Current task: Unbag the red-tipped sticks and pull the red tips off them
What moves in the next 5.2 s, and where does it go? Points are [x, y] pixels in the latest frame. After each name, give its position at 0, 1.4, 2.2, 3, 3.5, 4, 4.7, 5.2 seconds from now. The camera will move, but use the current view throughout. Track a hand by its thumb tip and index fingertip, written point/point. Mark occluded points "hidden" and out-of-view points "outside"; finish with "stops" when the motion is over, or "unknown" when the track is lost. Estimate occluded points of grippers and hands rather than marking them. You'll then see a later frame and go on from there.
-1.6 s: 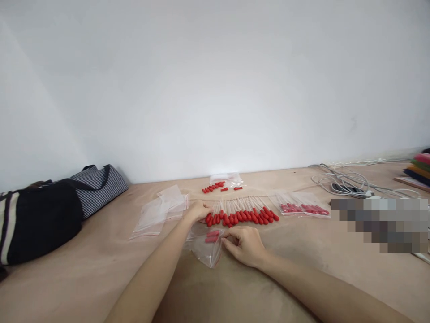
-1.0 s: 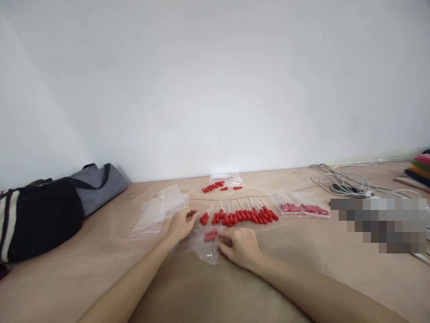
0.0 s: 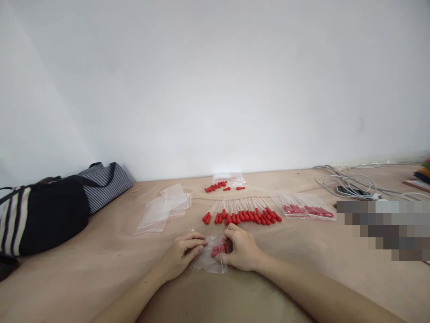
clear zip bag: [207, 254] [208, 255] [203, 254] [203, 254] [203, 254] [203, 253] [193, 257] [139, 225]
red-tipped clear sticks: [212, 252] [247, 236] [218, 219] [218, 215] stops
left hand: [202, 246]/[210, 245] [203, 263]/[210, 240] [222, 208]/[219, 216] [212, 208]/[206, 207] [205, 211]/[201, 214] [207, 276]/[214, 276] [198, 262]/[195, 272] [157, 210]/[156, 209]
right hand: [217, 259]/[223, 249] [254, 231]/[253, 229] [234, 240]/[231, 233] [235, 249]/[232, 246] [235, 250]/[233, 246] [235, 249]/[233, 247] [234, 265]/[225, 251] [235, 265]/[225, 254]

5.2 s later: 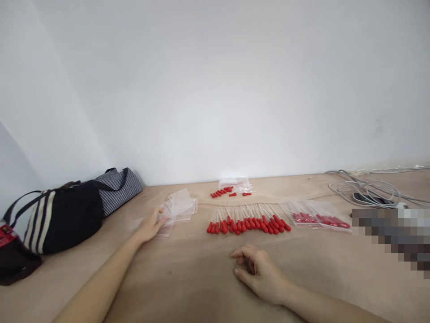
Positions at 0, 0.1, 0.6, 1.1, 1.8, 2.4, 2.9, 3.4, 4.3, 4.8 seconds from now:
clear zip bag: [308, 214] [308, 214] [308, 214] [305, 209] [241, 263] [218, 265] [221, 264] [222, 274] [215, 287] [217, 286]
left hand: [165, 213]/[164, 213] [167, 217]/[167, 213] [191, 236]/[192, 235] [198, 240]/[200, 242] [199, 239]/[204, 238] [234, 292]/[235, 245] [233, 282]/[237, 253] [228, 254]/[238, 245] [233, 247]/[237, 260] [239, 252]/[243, 262]
right hand: [241, 275]/[231, 262] [241, 273]/[232, 262] [307, 223]/[297, 215] [304, 213]/[302, 214] [264, 242]/[261, 241] [241, 255]/[242, 260] [233, 272]/[239, 254] [237, 262]/[241, 261] [249, 266]/[241, 270] [248, 267]/[244, 274]

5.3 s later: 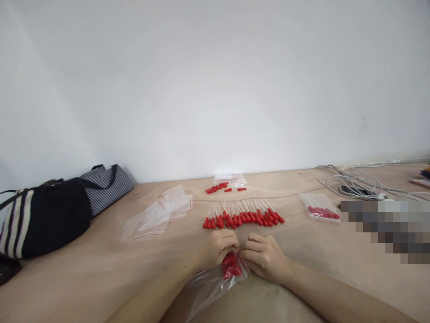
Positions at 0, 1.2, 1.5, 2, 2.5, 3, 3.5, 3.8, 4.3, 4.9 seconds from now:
clear zip bag: [216, 281] [227, 260] [224, 259] [222, 261] [225, 262] stops
red-tipped clear sticks: hidden hidden hidden [230, 262] [233, 257] [245, 251] [289, 207] [280, 215] stops
left hand: [234, 246]/[237, 256] [224, 267]/[230, 248] [224, 265]/[229, 253] [224, 268]/[231, 254] [225, 266]/[231, 254] [224, 265]/[230, 257] stops
right hand: [242, 255]/[242, 262] [249, 267]/[242, 252] [247, 273]/[238, 254] [249, 264]/[237, 255] [245, 263]/[240, 256] [253, 251]/[256, 245] [288, 205]/[293, 210] [280, 211]/[283, 216] [285, 208]/[287, 209] [239, 270]/[236, 263]

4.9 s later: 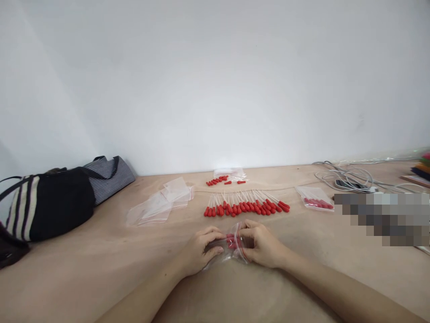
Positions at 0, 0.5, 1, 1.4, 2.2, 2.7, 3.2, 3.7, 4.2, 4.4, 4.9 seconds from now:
clear zip bag: [224, 247] [224, 248] [217, 244] [219, 242] [224, 247] [221, 247] [209, 243] [190, 231] [157, 212] [156, 209] [156, 208]
clear zip bag: [315, 199] [315, 199] [315, 199] [315, 199] [315, 199] [315, 199] [315, 199] [315, 199] [313, 197] [312, 196] [284, 184]
red-tipped clear sticks: [226, 240] [233, 240] [260, 206] [269, 200] [273, 203] hidden hidden hidden hidden hidden hidden
red-tipped clear stick: hidden hidden [219, 234] [220, 234] [226, 237] [258, 216] [263, 201] [268, 203] hidden hidden hidden
left hand: [222, 249]/[229, 241] [223, 249]/[228, 242] [214, 244]/[220, 237] [214, 243]/[220, 236] [221, 253]/[228, 239] [212, 254]/[219, 233] [197, 247]/[189, 228] [174, 222]/[170, 222] [167, 213]/[169, 205] [167, 210]/[169, 201] [200, 228]/[207, 221]
right hand: [238, 252]/[234, 246] [245, 249]/[240, 244] [273, 208]/[274, 206] [264, 201]/[268, 200] [235, 239]/[234, 241] [274, 204]/[273, 204] [259, 202]/[259, 202] [278, 200]/[277, 194] [299, 201]/[306, 198] [305, 203]/[309, 203] [303, 195]/[293, 189]

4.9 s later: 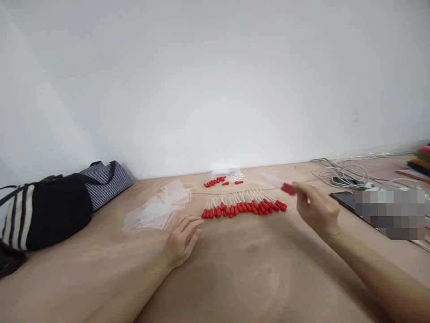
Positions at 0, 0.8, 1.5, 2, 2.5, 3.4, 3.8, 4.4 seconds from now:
clear zip bag: [279, 184] [219, 239] [215, 245] [211, 256] [209, 254] [215, 256] [216, 256] [222, 254]
left hand: [198, 231]/[205, 224] [210, 242]/[217, 235] [222, 233]/[234, 229] [231, 235]/[231, 240] [228, 231]/[231, 242] [232, 229]/[236, 235] [231, 227]/[236, 236] [234, 234]/[240, 235]
right hand: [298, 194]/[289, 188] [242, 234]/[242, 235] [235, 238]/[236, 246] [237, 238]/[237, 248] [236, 243]/[235, 247] [240, 236]/[239, 244] [239, 235]/[239, 247] [245, 231]/[244, 240]

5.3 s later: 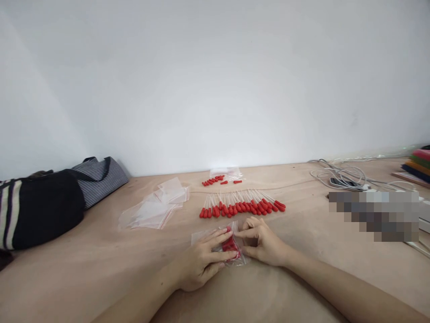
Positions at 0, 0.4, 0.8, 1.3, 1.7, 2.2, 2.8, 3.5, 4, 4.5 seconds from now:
red-tipped clear sticks: hidden hidden [223, 255] [225, 253] [236, 248] [240, 247] [263, 224] [197, 205] [198, 208] [200, 209]
left hand: [220, 264]/[240, 256] [219, 265]/[229, 250] [219, 264]/[228, 249] [219, 263]/[228, 244] [219, 262]/[228, 234] [220, 262]/[228, 234] [217, 244]/[222, 234] [206, 199]/[200, 204] [205, 198]/[204, 203] [205, 204]/[198, 208]
right hand: [241, 251]/[233, 243] [242, 258]/[230, 256] [237, 266]/[228, 257] [238, 261]/[231, 253] [248, 252]/[245, 249] [248, 257]/[246, 246] [266, 235]/[271, 236] [237, 234]/[242, 236] [238, 244]/[235, 242] [235, 245]/[228, 245]

